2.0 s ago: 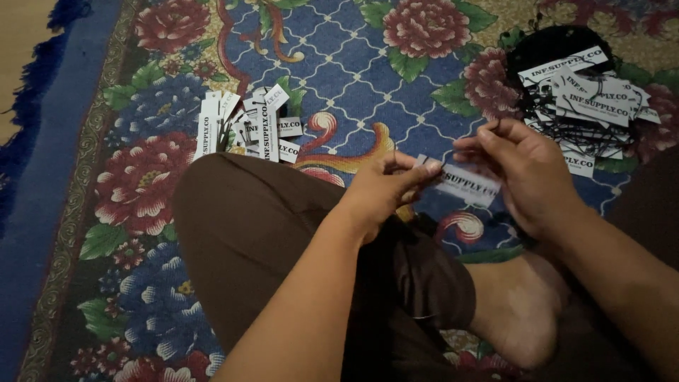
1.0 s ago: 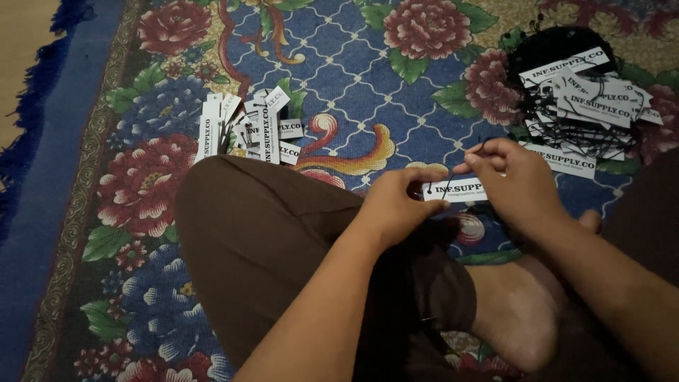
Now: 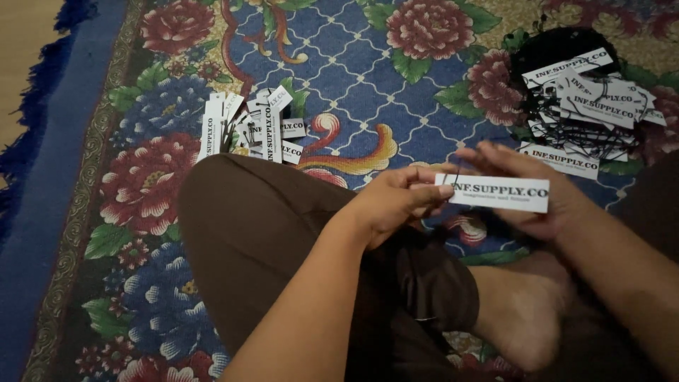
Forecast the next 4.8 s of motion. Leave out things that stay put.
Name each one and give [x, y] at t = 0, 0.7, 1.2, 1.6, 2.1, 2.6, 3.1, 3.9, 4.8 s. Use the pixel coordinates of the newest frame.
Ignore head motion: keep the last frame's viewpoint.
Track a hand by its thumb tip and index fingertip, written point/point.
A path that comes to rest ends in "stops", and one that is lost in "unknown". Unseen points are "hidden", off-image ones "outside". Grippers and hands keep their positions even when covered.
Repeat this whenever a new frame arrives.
white printed hang tag with black string: [492, 192] [451, 142] [440, 160] [454, 178] [457, 178] [455, 182] [461, 185] [447, 144] [454, 153]
left hand: [445, 195]/[454, 177] [425, 164]/[413, 157] [427, 174]/[415, 162] [438, 186]/[442, 174] [436, 189]/[445, 177] [439, 197]/[452, 175] [441, 197]/[449, 186] [419, 162]/[409, 164] [428, 173]/[427, 163]
right hand: [492, 151]/[478, 153] [453, 168]/[454, 167] [441, 178]/[441, 167] [454, 168]/[452, 163] [467, 159]/[455, 153] [460, 177]/[456, 167] [459, 180]/[457, 169] [430, 183]/[429, 172] [448, 176]/[467, 159]

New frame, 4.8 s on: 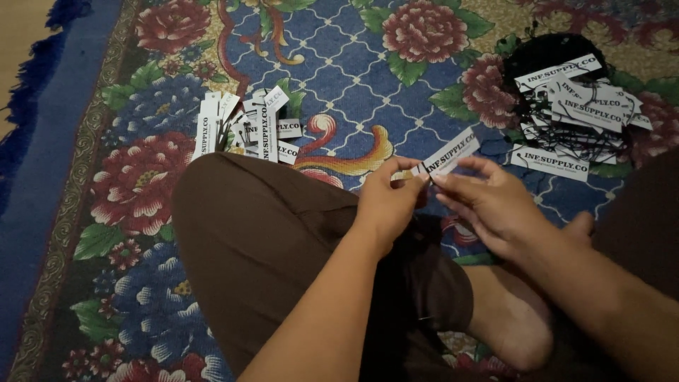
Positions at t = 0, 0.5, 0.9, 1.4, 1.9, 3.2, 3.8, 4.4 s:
white printed hang tag with black string: [448, 156] [466, 172] [473, 166] [453, 160] [468, 166] [473, 164] [465, 160] [420, 128]
left hand: [422, 176]/[422, 166] [431, 187]/[431, 178] [434, 179]/[423, 175] [423, 179]/[419, 179] [428, 180]/[428, 179] [435, 191]/[434, 184] [443, 182]/[419, 167] [392, 159]/[388, 152]
right hand: [442, 179]/[460, 163] [442, 192]/[451, 181] [444, 188]/[455, 173] [432, 190]/[449, 158] [430, 184]/[445, 147] [462, 185]/[451, 188] [452, 177]/[454, 172] [448, 178]/[447, 162]

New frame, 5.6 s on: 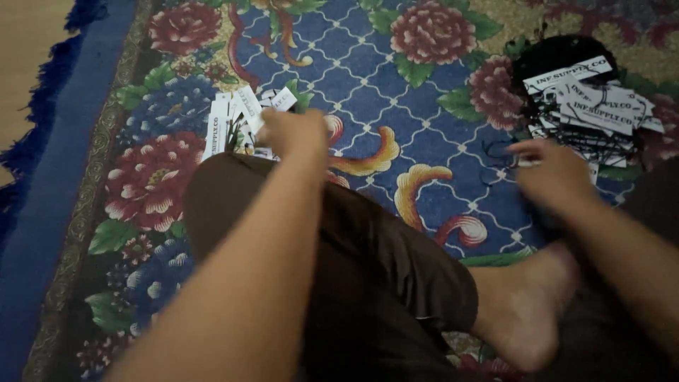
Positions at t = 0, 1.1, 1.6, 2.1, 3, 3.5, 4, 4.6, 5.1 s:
white printed hang tag with black string: [558, 166] [461, 189] [461, 183] [483, 159] [468, 196] [455, 185] [435, 126] [452, 199] [458, 151]
left hand: [305, 118]/[276, 113] [438, 171]/[436, 169] [432, 163]/[431, 162] [423, 165]/[425, 167] [446, 177]/[444, 175] [431, 169]/[431, 170] [400, 147]/[396, 150] [421, 177]/[420, 172] [419, 148]/[417, 147]
right hand: [527, 178]/[512, 156] [461, 182]/[455, 171] [464, 189]/[456, 176] [492, 159]/[483, 153] [462, 177]/[454, 181] [540, 142]/[534, 126] [430, 211]/[425, 224] [464, 163]/[453, 176] [456, 176]/[448, 180]

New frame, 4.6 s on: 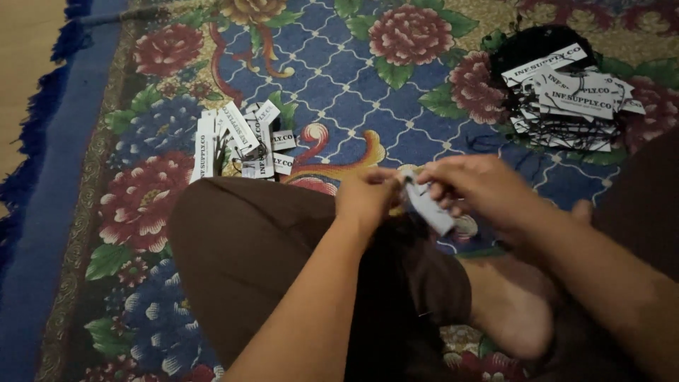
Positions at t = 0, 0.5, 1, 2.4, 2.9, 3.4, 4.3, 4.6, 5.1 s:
white printed hang tag with black string: [426, 203] [428, 156] [424, 187] [431, 140] [479, 220] [476, 216] [430, 214] [434, 198] [436, 198]
left hand: [398, 183]/[397, 178] [388, 156]/[388, 155] [428, 190]/[429, 184] [395, 163]/[395, 149] [429, 202]/[439, 185] [430, 197]/[423, 191] [428, 184]/[419, 171] [415, 180]/[404, 170] [412, 176]/[407, 171]
right hand: [433, 167]/[425, 180] [430, 180]/[423, 184] [436, 175]/[436, 179] [428, 182]/[430, 174] [458, 198]/[438, 187] [453, 194]/[434, 172] [430, 180]/[434, 158] [426, 168]/[431, 160] [426, 176]/[431, 154]

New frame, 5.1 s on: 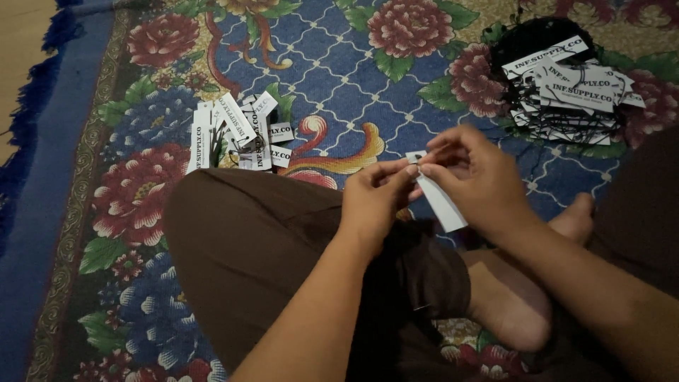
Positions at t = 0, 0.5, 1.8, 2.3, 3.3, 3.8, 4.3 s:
white printed hang tag with black string: [436, 191] [438, 197] [444, 205] [451, 211] [441, 197] [433, 198] [440, 200]
left hand: [412, 169]/[407, 164] [416, 175]/[412, 172] [422, 177]/[419, 181] [431, 188]/[424, 190] [418, 173]/[416, 166] [425, 176]/[422, 159] [423, 180]/[418, 174]
right hand: [426, 169]/[431, 146] [426, 171]/[438, 157] [431, 175]/[441, 176] [432, 171]/[440, 186] [430, 173]/[431, 172] [433, 175]/[436, 173] [431, 175]/[437, 174]

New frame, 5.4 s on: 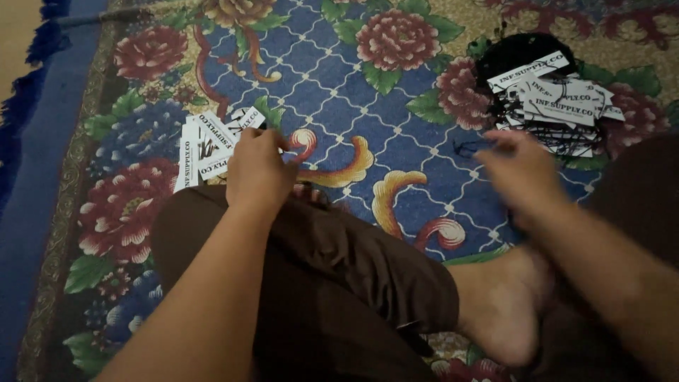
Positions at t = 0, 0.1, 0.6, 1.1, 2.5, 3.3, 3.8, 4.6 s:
white printed hang tag with black string: [559, 107] [559, 107] [547, 109] [489, 115] [456, 223] [456, 214] [392, 146] [471, 237]
left hand: [294, 166]/[286, 152] [294, 169]/[287, 154] [302, 177]/[303, 161] [351, 167]/[349, 152] [414, 202]/[416, 198] [422, 195]/[416, 187] [381, 174]/[371, 175] [428, 217]/[431, 217]
right hand: [482, 159]/[487, 138] [517, 141]/[516, 121] [529, 127]/[535, 106] [525, 100]/[515, 99] [434, 195]/[419, 198] [437, 184]/[435, 167] [400, 204]/[389, 176] [459, 174]/[431, 196]

